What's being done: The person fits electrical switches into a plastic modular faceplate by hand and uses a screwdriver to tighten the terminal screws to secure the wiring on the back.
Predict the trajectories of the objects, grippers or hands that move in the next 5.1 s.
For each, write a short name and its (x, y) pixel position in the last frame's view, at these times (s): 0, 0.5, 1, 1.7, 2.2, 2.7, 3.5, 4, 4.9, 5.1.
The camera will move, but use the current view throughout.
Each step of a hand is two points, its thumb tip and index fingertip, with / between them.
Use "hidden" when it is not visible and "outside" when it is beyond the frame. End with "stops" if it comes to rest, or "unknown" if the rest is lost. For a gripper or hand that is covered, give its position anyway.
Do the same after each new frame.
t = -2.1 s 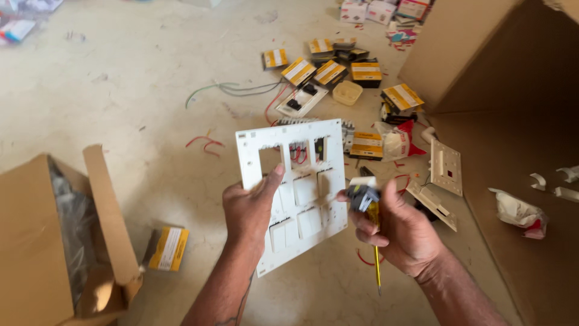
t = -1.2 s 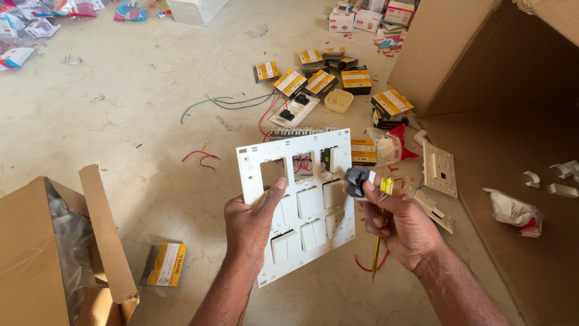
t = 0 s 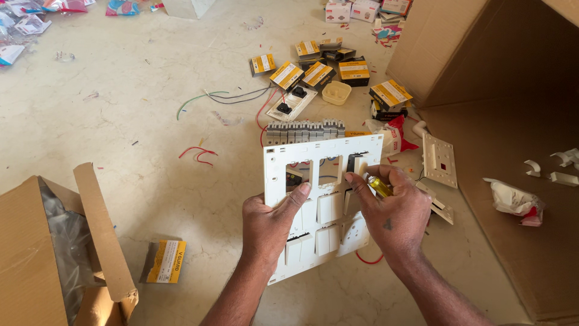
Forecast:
white modular faceplate: (321, 205) (325, 205) (324, 202) (320, 195) (330, 203) (326, 205) (326, 207) (321, 206) (196, 184) (206, 188)
yellow tester screwdriver: (380, 187) (379, 188) (374, 188) (389, 182) (408, 178) (402, 179) (398, 184) (391, 183) (333, 201) (301, 178)
black and white switch module: (357, 166) (360, 168) (359, 163) (357, 158) (370, 173) (366, 174) (363, 187) (359, 181) (209, 137) (218, 138)
left hand: (306, 188)/(306, 188) (310, 190)/(310, 189) (305, 188)/(306, 190) (297, 187)/(298, 184) (311, 195)/(309, 189) (308, 195)/(306, 187) (313, 201)/(309, 191) (304, 196)/(300, 196) (176, 164)/(174, 167) (185, 162)/(188, 166)
right hand: (350, 176)/(373, 174) (348, 176)/(371, 173) (359, 184)/(368, 168) (348, 179)/(363, 160) (363, 187)/(381, 173) (357, 188)/(378, 175) (371, 183)/(377, 174) (353, 192)/(364, 170) (319, 202)/(326, 196) (290, 185)/(305, 174)

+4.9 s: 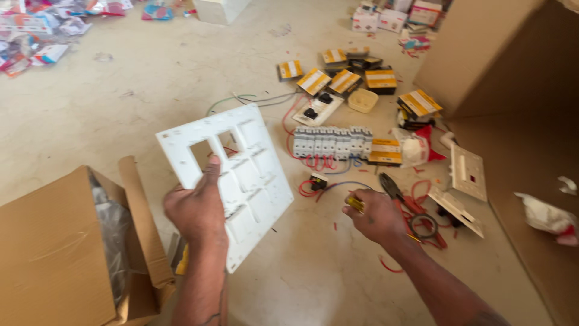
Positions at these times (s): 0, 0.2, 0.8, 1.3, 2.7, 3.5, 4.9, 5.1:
white modular faceplate: (233, 179) (243, 183) (266, 190) (352, 217) (362, 226) (356, 222) stops
yellow tester screwdriver: (358, 206) (327, 181) (373, 196) (433, 203) (405, 199) (399, 201) stops
black and white switch module: (248, 135) (257, 136) (281, 146) (381, 173) (397, 186) hidden (385, 178) (386, 178)
black and white module with red wires: (318, 183) (316, 182) (345, 194) (404, 179) (381, 190) (376, 190) (369, 186) (371, 186)
left hand: (217, 159)/(214, 162) (225, 157)/(226, 162) (250, 167)/(252, 175) (332, 192)/(330, 203) (354, 204)/(348, 224) (347, 199)/(345, 217) stops
right hand: (344, 206)/(351, 200) (315, 188)/(330, 178) (346, 191)/(361, 204) (410, 183)/(417, 193) (376, 197)/(392, 205) (378, 199)/(388, 176) (375, 199)/(381, 207) (373, 199)/(387, 205)

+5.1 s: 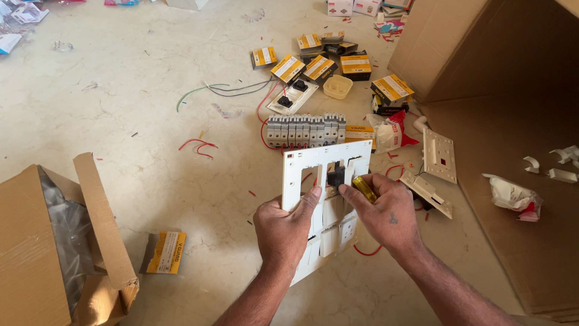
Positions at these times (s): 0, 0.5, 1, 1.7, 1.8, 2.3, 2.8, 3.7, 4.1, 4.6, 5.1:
white modular faceplate: (324, 209) (327, 209) (329, 205) (333, 211) (336, 210) (325, 213) (327, 217) (318, 209) (294, 185) (319, 168) (307, 185)
yellow tester screwdriver: (365, 189) (360, 192) (412, 158) (407, 167) (410, 166) (389, 170) (391, 174) (390, 170) (385, 260) (346, 216) (359, 268)
black and white switch module: (353, 168) (356, 169) (364, 160) (372, 172) (375, 171) (362, 178) (365, 178) (345, 162) (303, 143) (284, 149) (266, 154)
black and white module with red wires: (339, 176) (340, 171) (344, 169) (350, 178) (352, 176) (342, 179) (345, 184) (327, 166) (290, 151) (294, 141) (283, 147)
left hand: (317, 191)/(316, 206) (319, 193)/(318, 204) (308, 187)/(308, 192) (317, 194)/(314, 198) (320, 194)/(316, 194) (312, 194)/(309, 201) (315, 198)/(309, 206) (296, 185)/(296, 189) (262, 176)/(265, 173) (282, 181)/(288, 173) (217, 163)/(216, 173)
right hand: (343, 189)/(357, 194) (338, 185)/(356, 194) (359, 170)/(401, 141) (352, 183)/(397, 165) (352, 182)/(409, 159) (338, 198)/(387, 158) (351, 183)/(378, 171) (346, 180)/(375, 151) (282, 286)/(308, 208) (327, 239)/(331, 206) (360, 221)/(346, 207)

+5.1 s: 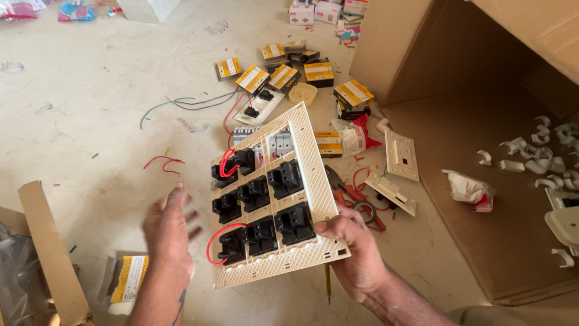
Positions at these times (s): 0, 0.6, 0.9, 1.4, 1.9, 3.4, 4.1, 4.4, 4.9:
white modular faceplate: (271, 197) (288, 232) (299, 228) (301, 231) (298, 231) (299, 232) (307, 234) (305, 242) (300, 254)
yellow tester screwdriver: (327, 276) hidden hidden hidden hidden hidden hidden hidden (323, 213)
black and white switch module: (227, 170) (251, 195) (262, 195) (266, 198) (265, 198) (268, 199) (276, 203) (276, 214) (274, 222)
black and white module with red wires: (244, 161) (268, 192) (280, 190) (286, 194) (284, 194) (287, 195) (293, 200) (293, 210) (289, 219)
left hand: (178, 183)/(181, 192) (230, 193)/(244, 204) (241, 197)/(255, 201) (247, 198)/(262, 207) (246, 199)/(260, 206) (250, 200)/(261, 209) (258, 204)/(264, 214) (259, 212)/(251, 227) (271, 223)/(253, 238)
right hand: (325, 230)/(313, 216) (326, 194)/(318, 200) (327, 187)/(327, 191) (326, 195)/(326, 201) (320, 196)/(326, 204) (319, 198)/(326, 212) (319, 207)/(327, 209) (316, 219)/(327, 208) (316, 214)/(323, 222)

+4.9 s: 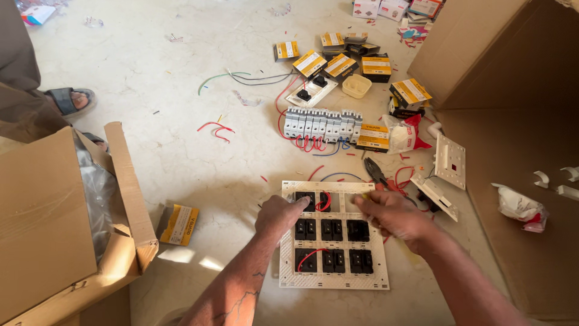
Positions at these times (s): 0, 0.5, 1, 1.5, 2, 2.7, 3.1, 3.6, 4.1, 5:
white modular faceplate: (332, 235) (345, 241) (348, 241) (348, 241) (348, 241) (348, 241) (346, 241) (346, 228) (339, 222) (339, 237)
yellow tester screwdriver: (364, 199) (400, 214) (381, 211) (365, 200) (358, 205) (397, 190) (394, 195) (391, 201) (385, 191) (363, 201)
black and white switch module: (310, 201) (315, 211) hidden hidden hidden (320, 210) (320, 210) (321, 201) (315, 192) (321, 203)
black and white module with red wires: (325, 201) (329, 209) (328, 207) (336, 207) (338, 210) (335, 209) (335, 209) (338, 201) (333, 192) (339, 203)
left hand: (309, 200)/(287, 213) (322, 208)/(297, 203) (318, 208)/(314, 209) (338, 222)/(332, 219) (329, 211)/(331, 200) (317, 194)/(310, 190) (316, 193)/(283, 194) (309, 179)/(303, 192) (299, 160)/(297, 177) (308, 171)/(307, 183)
right hand: (358, 199)/(361, 209) (383, 215)/(395, 211) (366, 217)/(380, 211) (350, 202)/(356, 213) (345, 214)/(350, 212) (380, 193)/(397, 202) (369, 219)/(401, 232) (374, 202)/(392, 207) (362, 199)/(372, 206) (348, 209)/(358, 207)

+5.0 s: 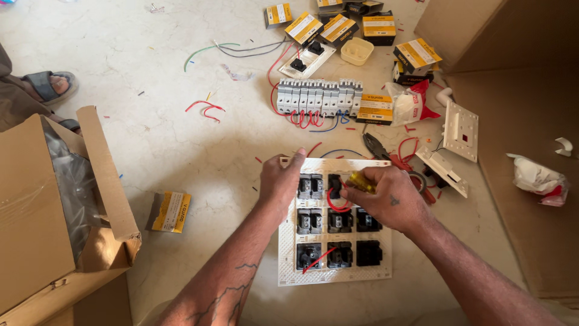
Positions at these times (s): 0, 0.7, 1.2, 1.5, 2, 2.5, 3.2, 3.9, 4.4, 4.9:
white modular faceplate: (337, 222) (346, 233) stops
black and white module with red wires: (335, 187) (340, 195) (339, 198) (339, 197) (343, 198) (343, 195) stops
left hand: (302, 152)/(302, 165) (309, 182)/(298, 164) (333, 192)/(327, 191) (332, 195)/(331, 196) (330, 196)/(324, 206) (335, 189)/(337, 196) (340, 187)/(338, 194) (333, 192)/(327, 185) (343, 207)/(333, 178) (345, 198)/(337, 174)
right hand: (345, 192)/(356, 189) (344, 193)/(344, 188) (342, 194)/(341, 189) (343, 193)/(341, 190) (347, 193)/(344, 193) (349, 195)/(346, 193) (349, 192)/(345, 191) (341, 192)/(340, 194) (348, 184)/(347, 187) (346, 183)/(349, 191)

